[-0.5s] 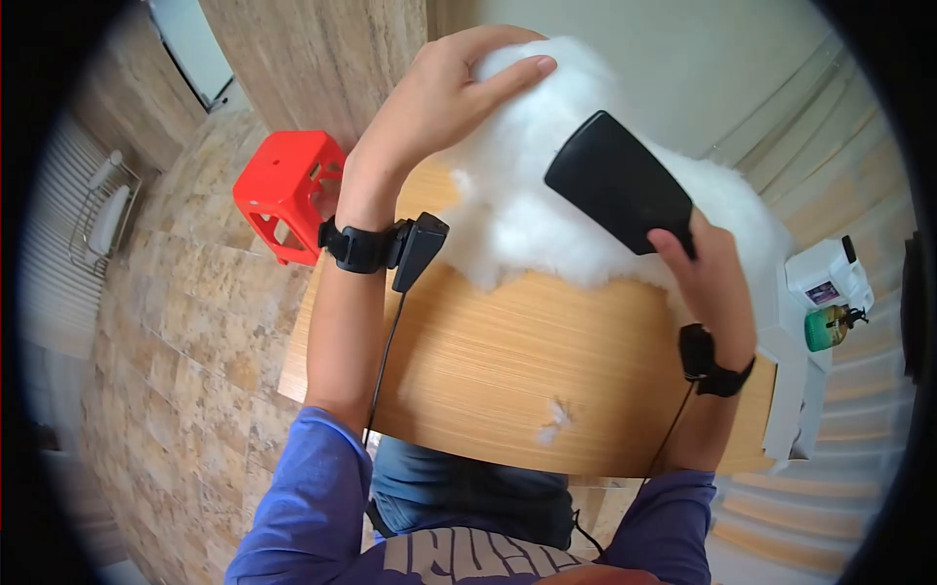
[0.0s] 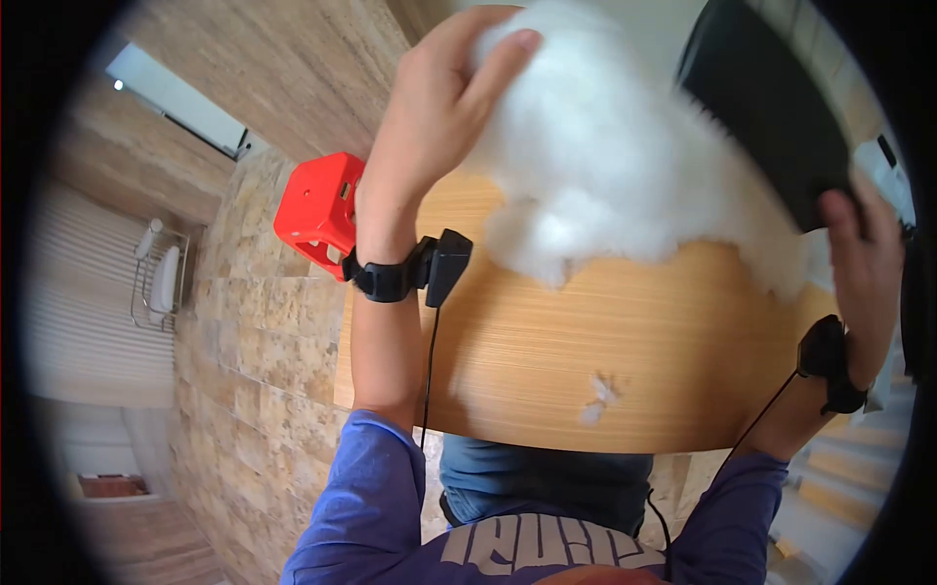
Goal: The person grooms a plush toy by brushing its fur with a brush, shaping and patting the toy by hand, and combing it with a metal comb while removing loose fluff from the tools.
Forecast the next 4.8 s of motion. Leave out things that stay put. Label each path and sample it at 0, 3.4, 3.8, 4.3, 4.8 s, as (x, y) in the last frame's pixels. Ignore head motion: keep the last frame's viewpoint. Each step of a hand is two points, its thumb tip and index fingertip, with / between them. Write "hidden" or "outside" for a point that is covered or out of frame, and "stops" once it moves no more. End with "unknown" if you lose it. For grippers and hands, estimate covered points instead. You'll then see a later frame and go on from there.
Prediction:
black paddle brush with colorful bristles: (764, 110) hidden (775, 132) (860, 157) (789, 158)
left hand: (528, 37)/(505, 26) (510, 40)/(474, 27) (548, 47)/(515, 29) (554, 50)/(530, 33) (572, 53)/(540, 33)

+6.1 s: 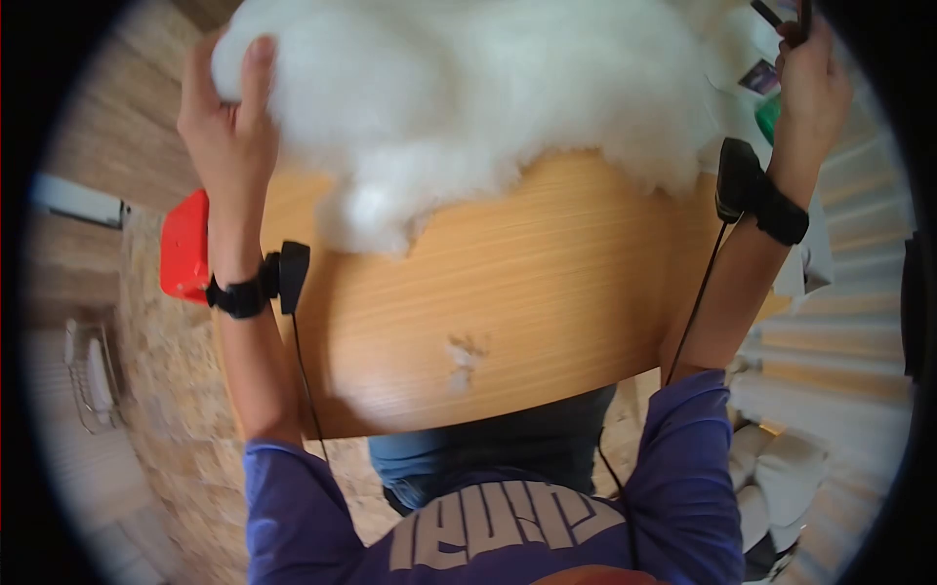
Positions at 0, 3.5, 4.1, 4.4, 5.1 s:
black paddle brush with colorful bristles: (788, 18) (689, 80) hidden hidden (737, 228)
left hand: (250, 41)/(240, 36) (232, 59)/(252, 38) unknown

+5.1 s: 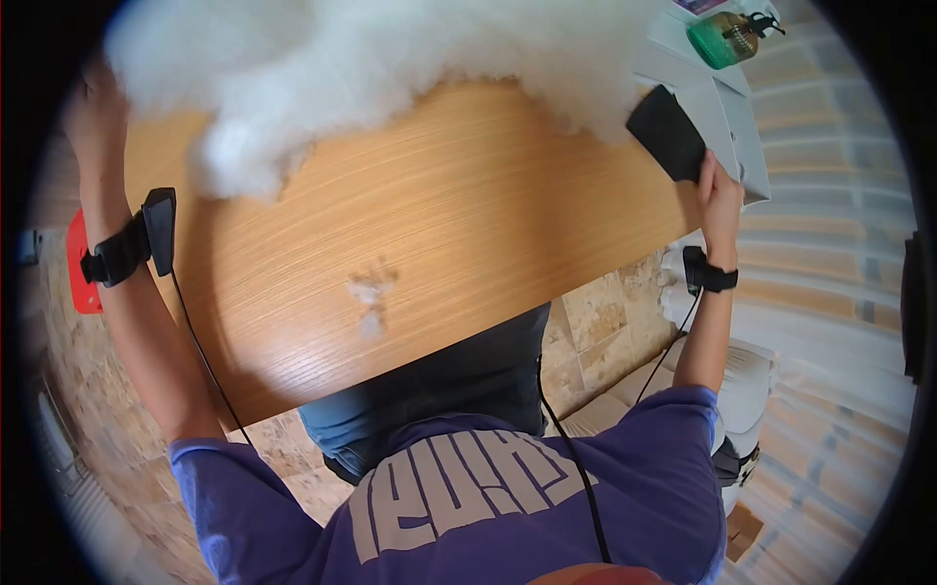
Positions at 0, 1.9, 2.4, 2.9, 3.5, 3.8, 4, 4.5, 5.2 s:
black paddle brush with colorful bristles: (668, 133) (683, 167) (669, 85) (656, 130) (763, 141) (702, 129) (672, 108) hidden hidden
right hand: (704, 151)/(701, 156) (724, 182)/(722, 187) (717, 113)/(716, 127) (691, 147)/(689, 155) (712, 180)/(723, 206) (661, 177)/(671, 212) (638, 188)/(650, 204) unknown

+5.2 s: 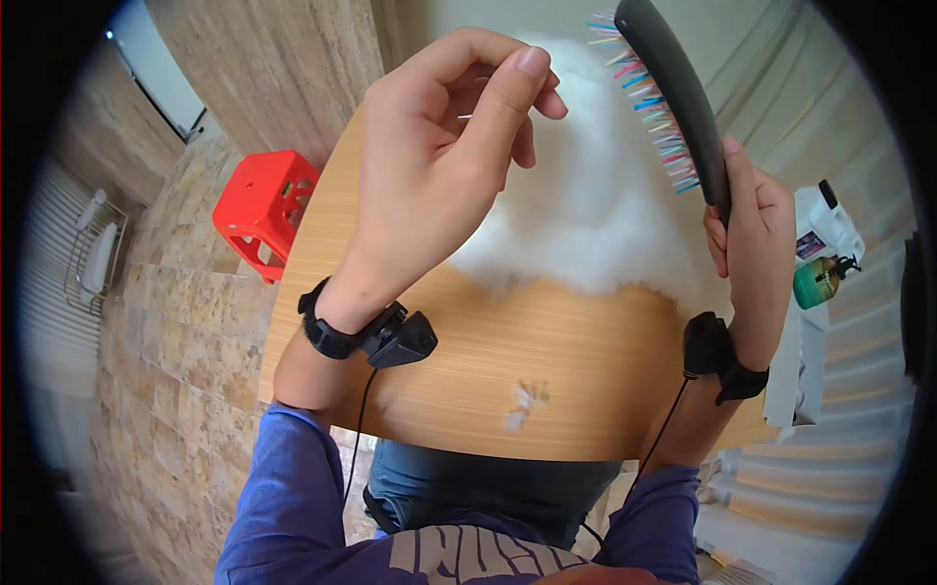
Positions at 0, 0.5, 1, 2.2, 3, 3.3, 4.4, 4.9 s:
black paddle brush with colorful bristles: (668, 99) (633, 129) (689, 130) (659, 181) (698, 151) (649, 126) hidden hidden
left hand: (539, 60)/(555, 85) (560, 78)/(573, 132) (556, 102)/(566, 131) (573, 107)/(546, 176) (596, 163)/(618, 158) (592, 153)/(590, 143) unknown
right hand: (731, 137)/(722, 212) (708, 146)/(698, 213) (746, 148)/(727, 206) (735, 171)/(735, 211) (753, 161)/(726, 196) (720, 141)/(697, 182) unknown

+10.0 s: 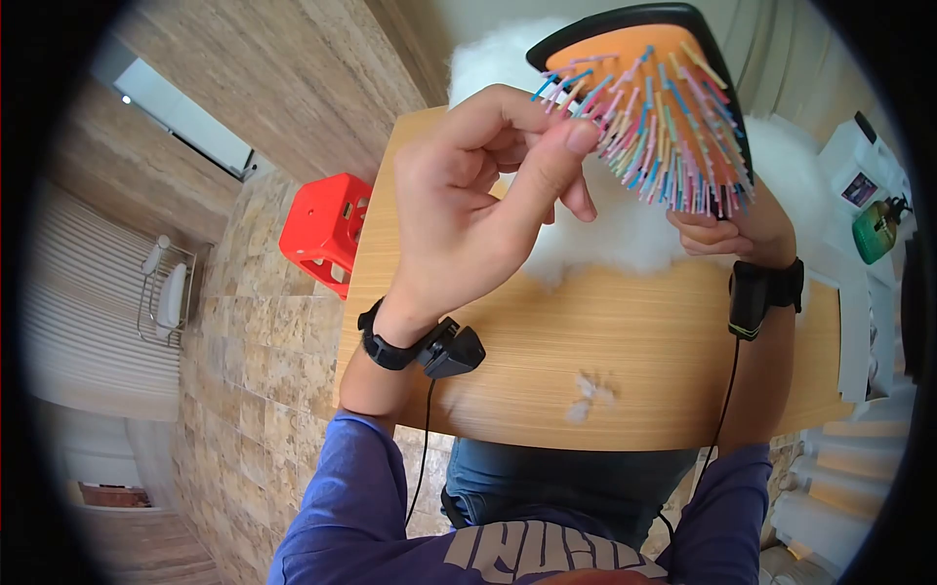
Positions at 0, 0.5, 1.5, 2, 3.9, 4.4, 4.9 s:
black paddle brush with colorful bristles: (656, 110) (672, 93) (637, 112) (673, 113) hidden (599, 72) (602, 99)
left hand: (569, 121)/(578, 143) (581, 119)/(586, 131) (571, 125)/(569, 70) (568, 185)/(564, 181) unknown
right hand: (680, 156)/(716, 218) (684, 150)/(715, 204) (679, 155)/(702, 203) (688, 160)/(712, 208) unknown

